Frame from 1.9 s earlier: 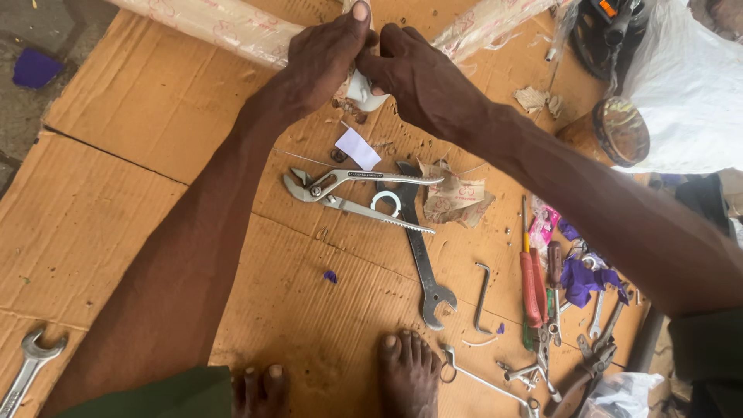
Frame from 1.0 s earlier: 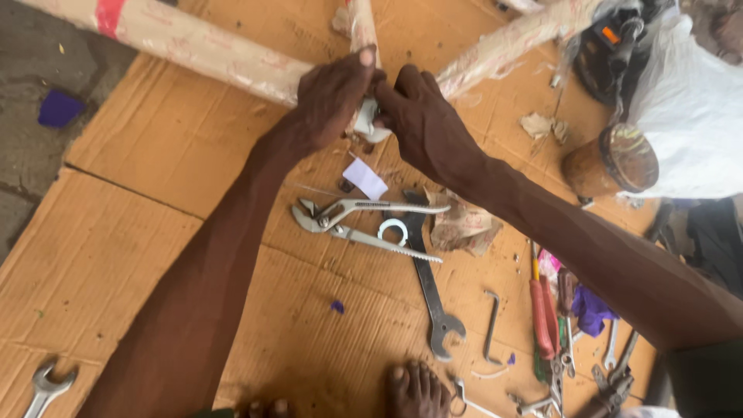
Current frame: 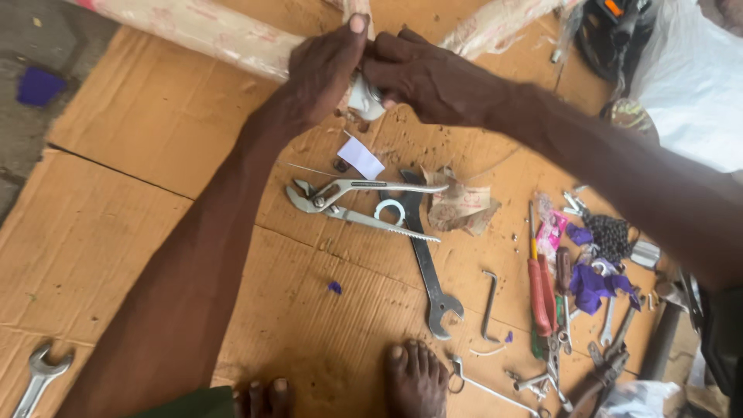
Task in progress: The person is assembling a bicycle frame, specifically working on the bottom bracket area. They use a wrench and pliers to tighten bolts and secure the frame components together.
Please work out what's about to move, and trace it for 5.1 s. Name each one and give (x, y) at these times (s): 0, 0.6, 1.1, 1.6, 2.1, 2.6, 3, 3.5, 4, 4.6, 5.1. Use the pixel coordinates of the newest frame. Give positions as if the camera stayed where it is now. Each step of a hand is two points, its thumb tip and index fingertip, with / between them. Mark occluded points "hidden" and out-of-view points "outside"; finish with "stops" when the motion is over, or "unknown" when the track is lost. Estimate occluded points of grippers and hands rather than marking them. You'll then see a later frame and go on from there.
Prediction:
left hand: (357, 18)/(369, 46) (347, 14)/(364, 23) (336, 11)/(359, 20) (335, 10)/(359, 20) (339, 14)/(358, 21) (338, 13)/(361, 21) (337, 11)/(359, 21) (336, 9)/(355, 13) (340, 12)/(356, 26) (336, 5)/(356, 19) (334, 9)/(357, 20)
right hand: (382, 101)/(367, 84) (372, 99)/(373, 80) (365, 102)/(365, 61) (371, 102)/(345, 78) (382, 91)/(349, 79) (378, 97)/(361, 66) (365, 98)/(357, 57) (367, 84)/(334, 68) (371, 85)/(341, 74) (373, 87)/(346, 63) (363, 101)/(356, 66)

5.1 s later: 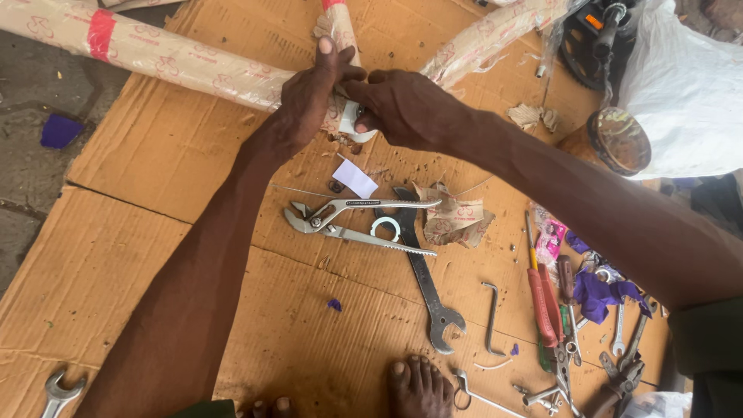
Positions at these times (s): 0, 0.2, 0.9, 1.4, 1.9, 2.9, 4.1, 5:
left hand: (323, 46)/(349, 52) (321, 48)/(347, 52) (320, 47)/(347, 51) (320, 45)/(346, 52) (319, 45)/(347, 52) (321, 47)/(347, 51) (323, 46)/(347, 50) (337, 34)/(359, 51)
right hand: (357, 126)/(349, 94) (368, 127)/(332, 104) (367, 127)/(347, 95) (365, 121)/(329, 103) (362, 129)/(330, 112) (359, 126)/(344, 84) (359, 122)/(349, 90) (353, 106)/(329, 85)

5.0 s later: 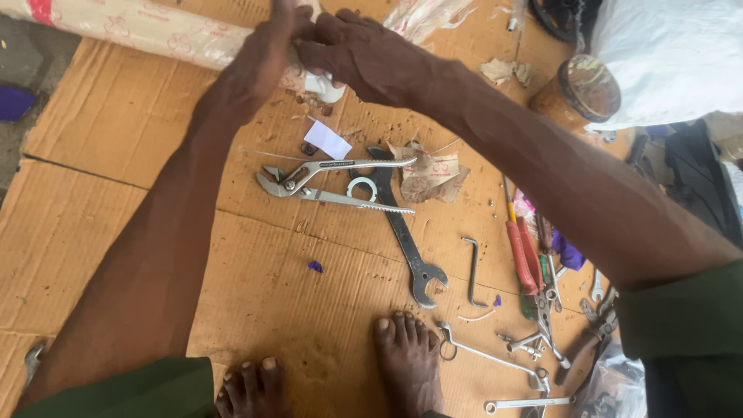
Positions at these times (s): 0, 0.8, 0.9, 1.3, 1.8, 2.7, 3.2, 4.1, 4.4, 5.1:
left hand: outside/(323, 8) outside/(323, 10) outside/(323, 14) outside/(310, 33) (109, 42)/(139, 50) (236, 377)/(225, 379) (241, 389)/(229, 381) (123, 28)/(187, 72) (271, 42)/(309, 87) (299, 52)/(323, 97)
right hand: (321, 68)/(294, 46) (345, 81)/(312, 40) (335, 87)/(317, 45) (331, 84)/(308, 59) (337, 72)/(317, 59) (350, 77)/(328, 64) (324, 81)/(330, 55) (336, 71)/(323, 58) (353, 84)/(317, 50) (327, 76)/(334, 42)

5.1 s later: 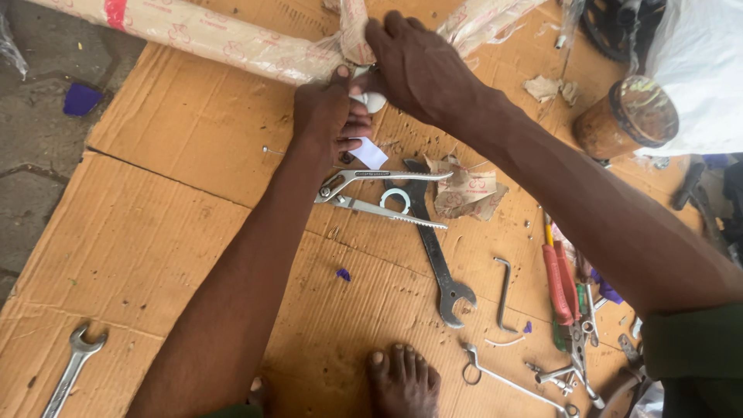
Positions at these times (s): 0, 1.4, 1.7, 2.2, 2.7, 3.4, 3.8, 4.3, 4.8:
silver bottom bracket cup: hidden hidden (349, 88) (342, 123) (344, 112) (359, 124) (365, 120) (406, 120) (426, 121)
brown grease jar: (627, 117) (627, 117) (627, 117) (627, 117) (614, 119) (575, 131) (568, 132) (604, 121) (604, 121)
left hand: (342, 63)/(362, 106) (334, 62)/(360, 109) (334, 67)/(365, 97) (352, 120)/(356, 118) (356, 114)/(349, 107) (356, 108)/(357, 116) (359, 103)/(371, 115) (392, 113)/(413, 104) (408, 101)/(436, 113)
right hand: (367, 87)/(378, 54) (364, 87)/(358, 54) (357, 105)/(369, 59) (631, 120)/(687, 102) (579, 155)/(664, 87) (575, 190)/(570, 133) (580, 169)/(575, 147) (557, 143)/(517, 111) (517, 161)/(445, 122)

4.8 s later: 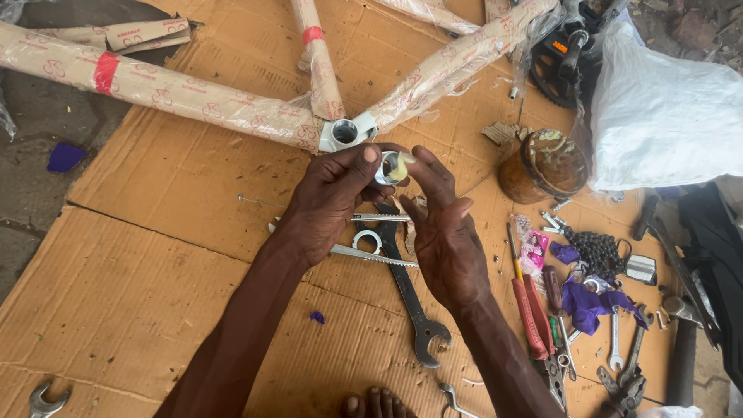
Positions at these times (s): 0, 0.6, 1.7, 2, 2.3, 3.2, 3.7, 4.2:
silver bottom bracket cup: (390, 168) (380, 167) (393, 170) (382, 159) (376, 155) (380, 170) (374, 171) (340, 152)
left hand: (372, 152)/(400, 161) (367, 144)/(395, 158) (374, 170)/(390, 150) (371, 165)/(385, 145) (366, 163)/(380, 140) (363, 174)/(358, 148) (360, 180)/(352, 141) (330, 160)/(319, 128)
right hand: (471, 203)/(408, 169) (397, 221)/(397, 170) (383, 198)/(404, 136) (374, 241)/(393, 164) (390, 233)/(401, 178) (386, 226)/(402, 164) (382, 231)/(389, 176) (478, 191)/(501, 164)

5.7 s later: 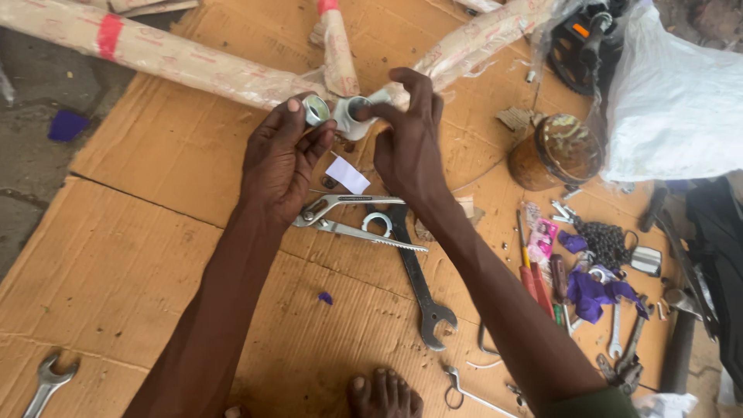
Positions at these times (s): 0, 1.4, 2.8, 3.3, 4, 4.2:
silver bottom bracket cup: (315, 110) (356, 129) (387, 164) (397, 178) (402, 173) (403, 173)
red-handled pliers: (537, 296) (537, 296) (551, 329) stops
left hand: (297, 104)/(312, 100) (337, 124)/(353, 127) (371, 155)/(379, 161) (385, 167)/(395, 174) stops
right hand: (384, 136)/(362, 111) (494, 261)/(499, 233) (486, 245)/(489, 244) (412, 182)/(413, 174) (424, 194)/(410, 173) (418, 216)/(400, 179)

